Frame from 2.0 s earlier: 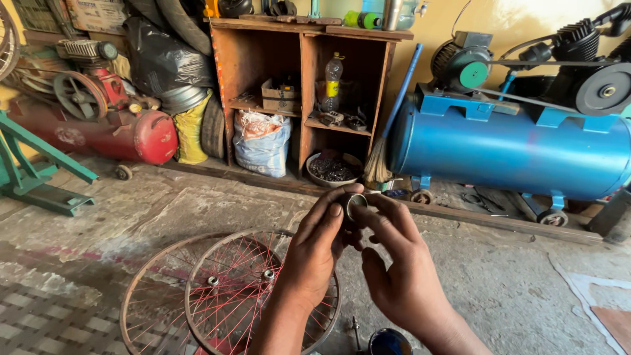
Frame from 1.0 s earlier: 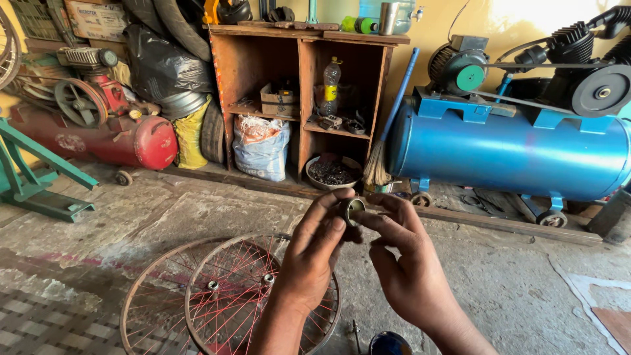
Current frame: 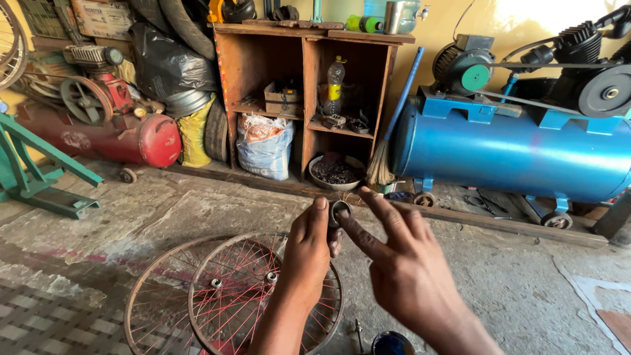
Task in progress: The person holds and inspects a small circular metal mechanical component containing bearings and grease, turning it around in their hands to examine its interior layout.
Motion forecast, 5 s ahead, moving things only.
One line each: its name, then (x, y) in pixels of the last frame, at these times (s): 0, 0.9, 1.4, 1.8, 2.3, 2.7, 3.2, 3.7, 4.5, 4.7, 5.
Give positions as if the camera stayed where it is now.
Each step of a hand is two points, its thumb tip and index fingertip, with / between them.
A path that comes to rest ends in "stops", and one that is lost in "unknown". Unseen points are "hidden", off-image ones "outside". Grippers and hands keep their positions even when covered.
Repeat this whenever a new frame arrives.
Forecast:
small metal bearing cup: (339, 212) (345, 210) (339, 205) (354, 218) (350, 216) (348, 215) (360, 216) (359, 213) (339, 220) (340, 223) (347, 228)
left hand: (320, 200)/(340, 222) (327, 208)/(347, 195) (322, 205)/(339, 194) (334, 211)/(353, 212) (333, 213)/(347, 204) (328, 206)/(344, 216) (345, 215)/(360, 204) (348, 218)/(354, 200) (323, 200)/(335, 226) (327, 202)/(341, 228) (332, 203)/(345, 232)
right hand: (385, 257)/(344, 208) (375, 253)/(356, 223) (377, 252)/(349, 236) (386, 247)/(368, 214) (393, 244)/(374, 211) (390, 251)/(355, 225) (380, 252)/(359, 215) (382, 244)/(388, 178) (380, 259)/(350, 197) (395, 251)/(345, 218) (388, 251)/(361, 225)

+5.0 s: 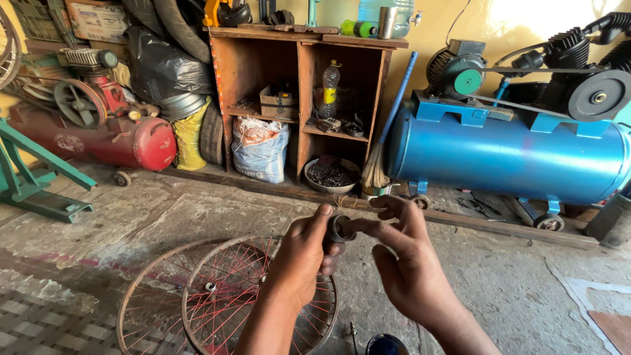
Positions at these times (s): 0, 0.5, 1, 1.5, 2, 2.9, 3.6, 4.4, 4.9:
small metal bearing cup: (341, 229) (353, 247) outside outside stops
round dark plastic lid: hidden hidden outside outside outside outside hidden hidden (388, 335)
left hand: (328, 205)/(341, 234) (344, 220)/(339, 233) (371, 251)/(359, 258) (387, 251)/(376, 258) (412, 271)/(403, 273) (413, 275)/(405, 275) (425, 284)/(414, 281) (471, 285)/(463, 285) (401, 268)/(392, 263)
right hand: (382, 252)/(356, 227) (346, 261)/(356, 222) outside outside outside outside outside outside/(392, 348) outside/(371, 350)

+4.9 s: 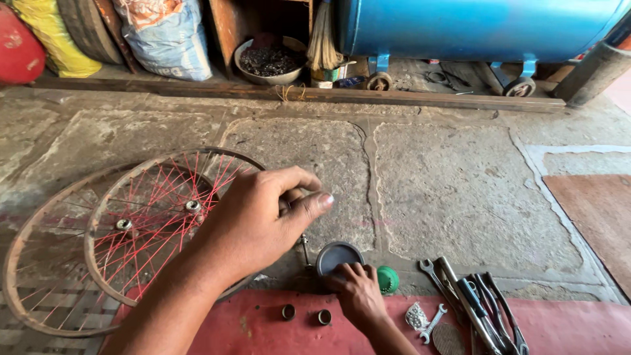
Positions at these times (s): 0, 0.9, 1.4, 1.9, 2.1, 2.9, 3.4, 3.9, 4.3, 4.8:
small metal bearing cup: (323, 317) (323, 317) (323, 317) (323, 317) (323, 317) (317, 317) (276, 227) hidden outside hidden
round dark plastic lid: (339, 261) (409, 241) stops
dark grease tub: (335, 271) (401, 244) stops
small green plastic cup: (386, 280) (377, 279) (358, 259) (348, 242) (359, 261) (345, 270) stops
left hand: (328, 203)/(317, 195) (332, 232)/(319, 213) (329, 249)/(316, 228) (320, 253)/(307, 228) (311, 258)/(299, 232) (302, 256)/(289, 227) (180, 158)/(220, 167) (50, 234)/(108, 194) outside/(36, 187) outside
right hand: (339, 295)/(323, 275) (367, 280)/(384, 256) (359, 253)/(367, 249) (361, 227)/(351, 228) (372, 239)/(364, 250) (320, 325)/(326, 307) (283, 207)/(287, 207) (30, 251)/(98, 251) (151, 155)/(142, 174) (189, 163)/(180, 164)

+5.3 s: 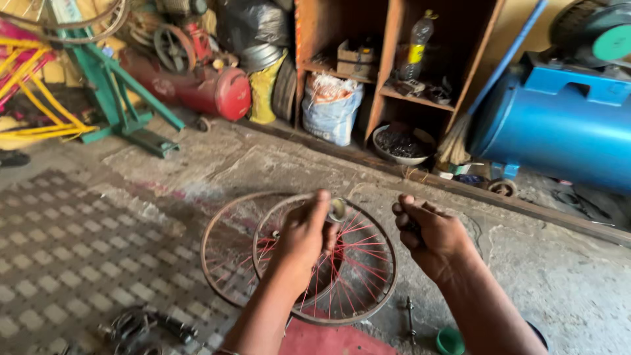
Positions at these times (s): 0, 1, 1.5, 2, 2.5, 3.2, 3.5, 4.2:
small metal bearing cup: (335, 210) (355, 223) (352, 219) (356, 216) (354, 212) (353, 209) (356, 212) (360, 213)
left hand: (325, 193)/(340, 218) (350, 201)/(352, 224) (348, 201)/(352, 220) (350, 196)/(350, 220) (347, 195)/(353, 212) (346, 194)/(350, 211) (349, 198)/(353, 212) (355, 203)/(359, 202)
right hand: (410, 194)/(405, 199) (373, 215)/(374, 213) (390, 202)/(391, 200) (379, 206)/(376, 208) (406, 204)/(399, 199) (419, 193)/(411, 194) (405, 191)/(405, 198) (367, 209)/(370, 208)

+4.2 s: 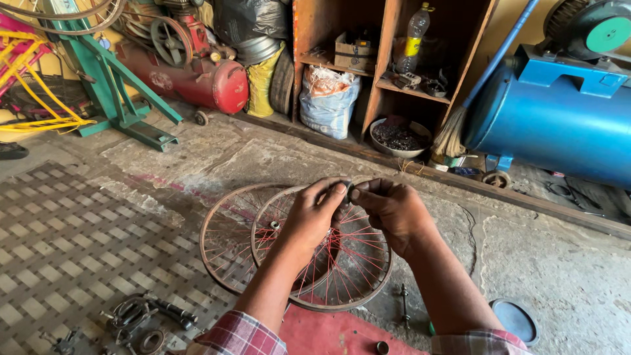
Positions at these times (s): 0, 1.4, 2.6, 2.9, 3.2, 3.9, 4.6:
small metal bearing cup: (347, 192) (343, 198) (345, 203) (341, 201) (347, 202) (388, 187) (369, 189)
left hand: (344, 187)/(349, 187) (341, 188)/(344, 202) (343, 189)/(343, 214) (336, 183)/(335, 211) (344, 187)/(339, 215) (449, 280)/(435, 256) (367, 179)/(358, 159)
right hand: (356, 193)/(360, 193) (377, 189)/(368, 193) (353, 208)/(354, 202) (367, 196)/(366, 190) (353, 203)/(355, 205) (397, 189)/(391, 194) (380, 189)/(373, 195)

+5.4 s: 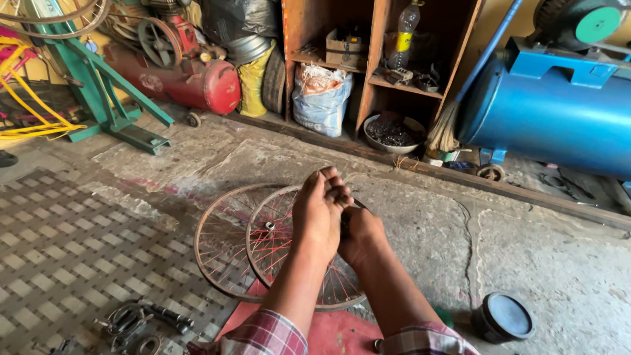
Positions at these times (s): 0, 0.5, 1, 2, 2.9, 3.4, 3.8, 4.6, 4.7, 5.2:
small metal bearing cup: (361, 201) (362, 208) (339, 184) (342, 187) (345, 186) (348, 188) (343, 186) (348, 187) (348, 187) (352, 211)
left hand: (320, 174)/(336, 175) (358, 224)/(358, 197) (343, 193)/(342, 174) (344, 196)/(342, 174) (349, 197)/(348, 172) (349, 200)/(349, 177) (337, 188)/(342, 174) (349, 198)/(349, 174) (349, 197)/(351, 173) (347, 223)/(348, 195)
right hand: (348, 208)/(339, 202) (373, 186)/(361, 187) (391, 190)/(384, 185) (366, 183)/(363, 185) (359, 190)/(359, 190) (370, 185)/(370, 186) (408, 187)/(401, 182) (358, 191)/(360, 187) (359, 191)/(363, 187) (375, 207)/(374, 208)

